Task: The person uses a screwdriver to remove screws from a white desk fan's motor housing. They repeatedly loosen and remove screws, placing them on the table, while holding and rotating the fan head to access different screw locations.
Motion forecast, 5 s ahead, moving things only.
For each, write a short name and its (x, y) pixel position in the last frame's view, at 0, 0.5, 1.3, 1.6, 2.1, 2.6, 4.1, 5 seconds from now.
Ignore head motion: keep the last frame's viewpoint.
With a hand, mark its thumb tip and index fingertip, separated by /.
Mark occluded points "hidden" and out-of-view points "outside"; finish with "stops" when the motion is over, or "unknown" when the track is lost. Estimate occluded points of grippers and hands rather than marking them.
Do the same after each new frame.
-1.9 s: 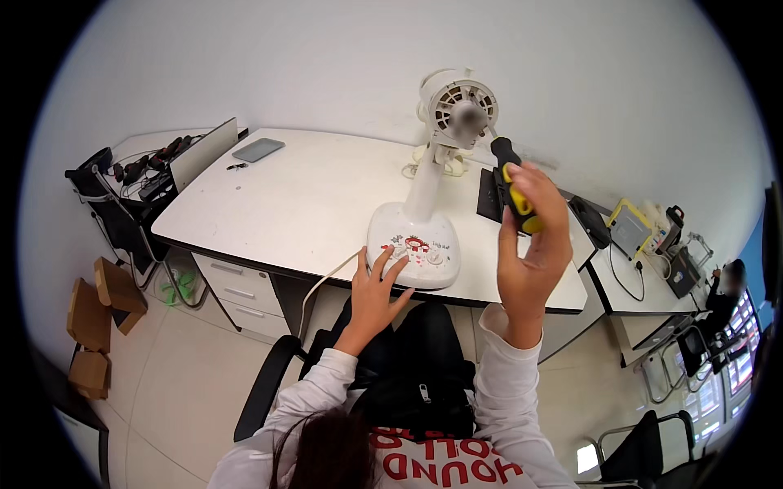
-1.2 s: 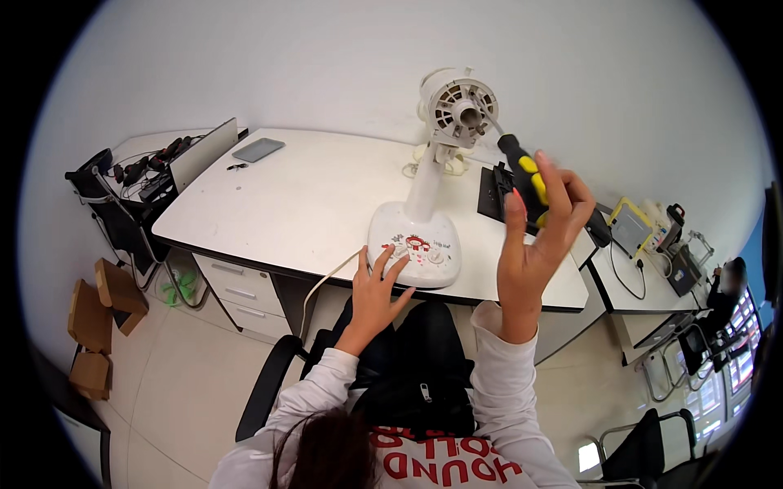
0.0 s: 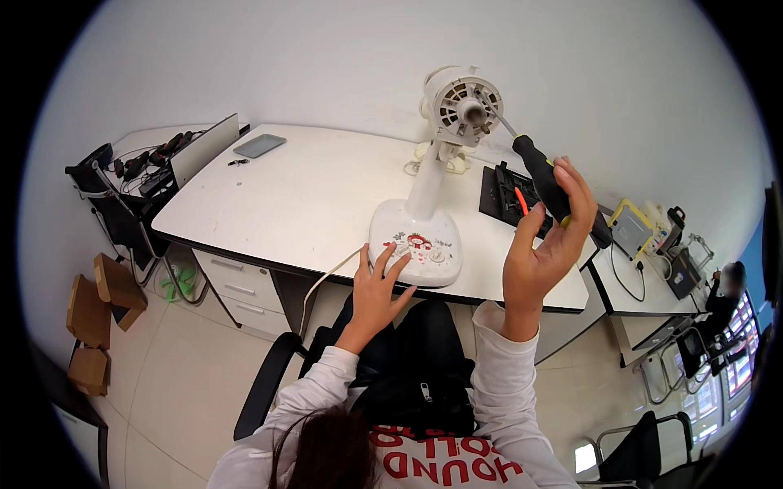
black and yellow screwdriver: (527, 152) (528, 151) (522, 151) (524, 152) (525, 150) (516, 144) (520, 134) (518, 136)
right hand: (531, 199)/(557, 170) (530, 199)/(557, 162) (530, 201)/(557, 170) (527, 200)/(553, 172) (525, 195)/(561, 171) (515, 183)/(538, 163) (517, 165)/(545, 145) (513, 167)/(531, 140)

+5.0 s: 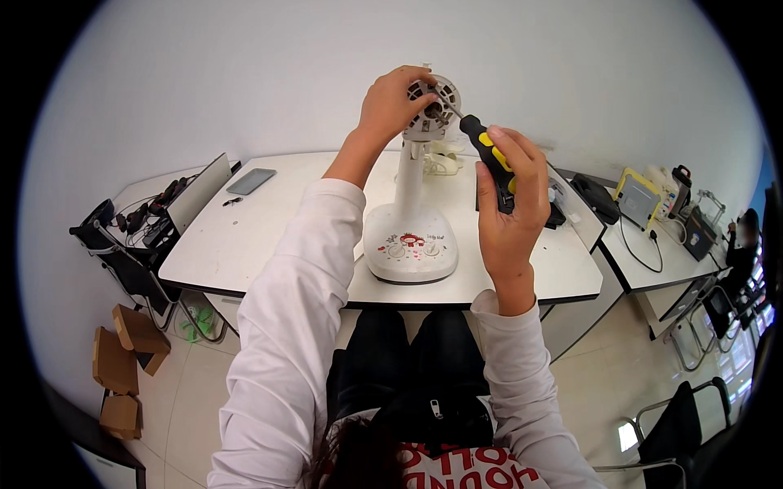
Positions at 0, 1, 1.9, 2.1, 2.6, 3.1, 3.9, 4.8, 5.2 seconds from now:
black and yellow screwdriver: (476, 132) (469, 139) (496, 169) (517, 190) (534, 199) (529, 204) (532, 209) stops
left hand: (431, 96)/(429, 83) (432, 98)/(430, 85) (427, 89)/(426, 85) (420, 87)/(423, 86) (419, 83)/(425, 77) (419, 81)/(429, 74) (416, 84)/(427, 81) stops
right hand: (479, 166)/(488, 134) (478, 182)/(471, 149) (507, 217)/(516, 202) (527, 241)/(544, 236) (541, 249)/(562, 247) (537, 247)/(560, 237) (542, 252)/(557, 241) stops

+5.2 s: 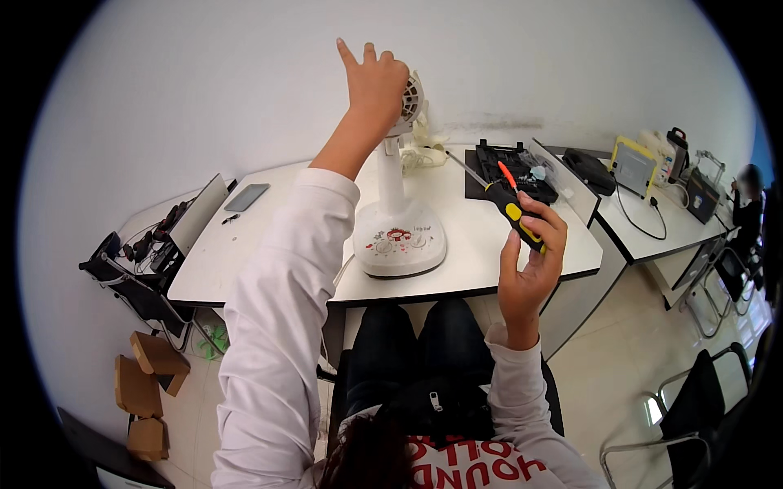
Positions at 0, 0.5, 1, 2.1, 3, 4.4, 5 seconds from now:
black and yellow screwdriver: (495, 193) (492, 197) (509, 197) (508, 206) hidden (505, 217) (509, 218)

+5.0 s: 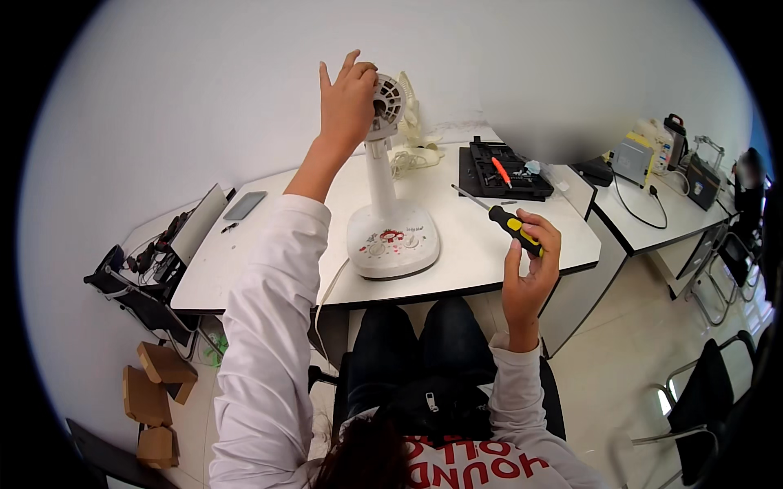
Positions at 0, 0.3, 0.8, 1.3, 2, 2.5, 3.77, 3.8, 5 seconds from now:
black and yellow screwdriver: (497, 214) (499, 214) (500, 216) (500, 221) (498, 210) (496, 215) (479, 224) stops
small metal screw: hidden (344, 68) (330, 238) (338, 244) (328, 251) stops
left hand: (369, 83)/(372, 82) (344, 74)/(336, 71) (329, 240)/(324, 239) (339, 248)/(333, 241) (262, 322)/(257, 321) (279, 287)/(273, 282) (262, 329)/(271, 324) (262, 332)/(272, 327) (253, 325)/(266, 316)
right hand: (515, 241)/(524, 226) (518, 241)/(529, 226) (518, 238)/(529, 218) (522, 236)/(530, 216) (520, 223)/(530, 206) (521, 228)/(533, 213) (503, 234)/(513, 219) stops

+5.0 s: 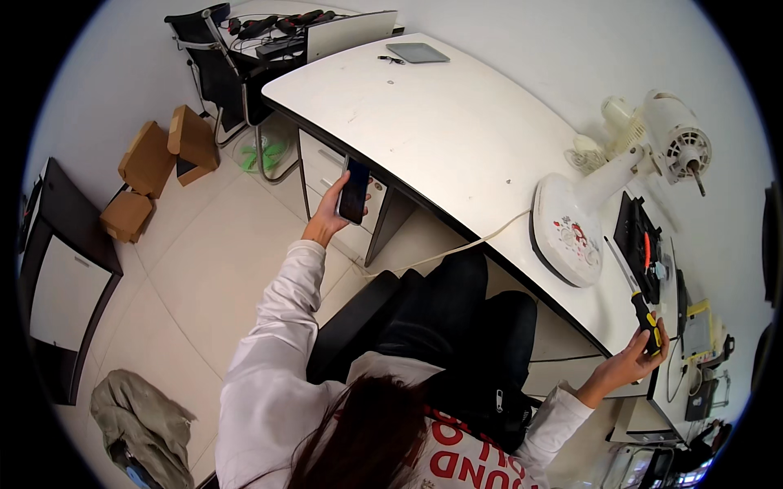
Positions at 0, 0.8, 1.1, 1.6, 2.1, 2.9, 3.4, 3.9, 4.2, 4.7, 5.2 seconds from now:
black and yellow screwdriver: (639, 301) (653, 319) (648, 325) (615, 309) (604, 291) (612, 286) stops
small metal screw: (508, 181) (508, 181) (508, 181) (508, 181) (508, 181) (508, 181) (508, 181) (508, 181) (508, 181) (508, 181) (455, 120)
left hand: (344, 173)/(364, 173) (364, 157)/(356, 141) (358, 163)/(349, 148) (336, 184)/(324, 170) (360, 188)/(347, 169) (358, 181)/(348, 167) (321, 185)/(311, 177) (293, 178)/(286, 175) (247, 143)/(243, 138) (495, 187)/(499, 178) (451, 124)/(448, 121)
right hand: (649, 331)/(663, 329) (665, 350)/(675, 350) (654, 356)/(665, 358) (609, 338)/(622, 336) (593, 316)/(607, 310) (325, 260)/(321, 226) (308, 235)/(291, 251) (302, 264)/(300, 256) (410, 391)/(381, 379) (584, 329)/(586, 300) (572, 301)/(594, 264)

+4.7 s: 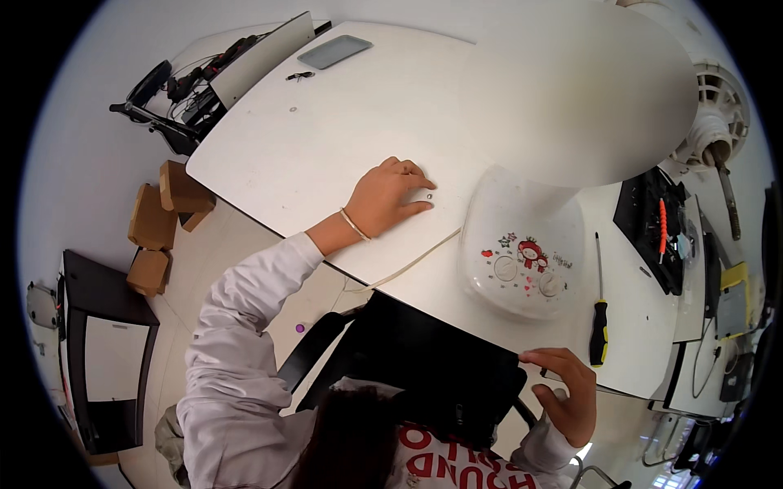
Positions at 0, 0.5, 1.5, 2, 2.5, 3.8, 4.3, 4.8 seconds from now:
black and yellow screwdriver: (601, 306) (601, 306) (601, 306) (601, 306) (601, 306) (754, 218) (728, 162) (727, 150)
white desk fan without blades: (557, 193) (557, 193) (568, 163) (609, 151) (609, 151) (602, 96) (610, 92) (609, 94)
small metal screw: (429, 196) (370, 127) (357, 124) stops
left hand: (423, 203)/(426, 189) (371, 131)/(367, 129) (487, 311)/(500, 219) (547, 284)/(588, 229) (564, 179)/(550, 110) (645, 72)/(655, 50) (655, 77)/(656, 48) (651, 71)/(652, 45)
right hand: (525, 392)/(525, 360) (534, 336)/(563, 290) (507, 316)/(577, 273) (415, 356)/(431, 284) (500, 355)/(525, 309) unknown

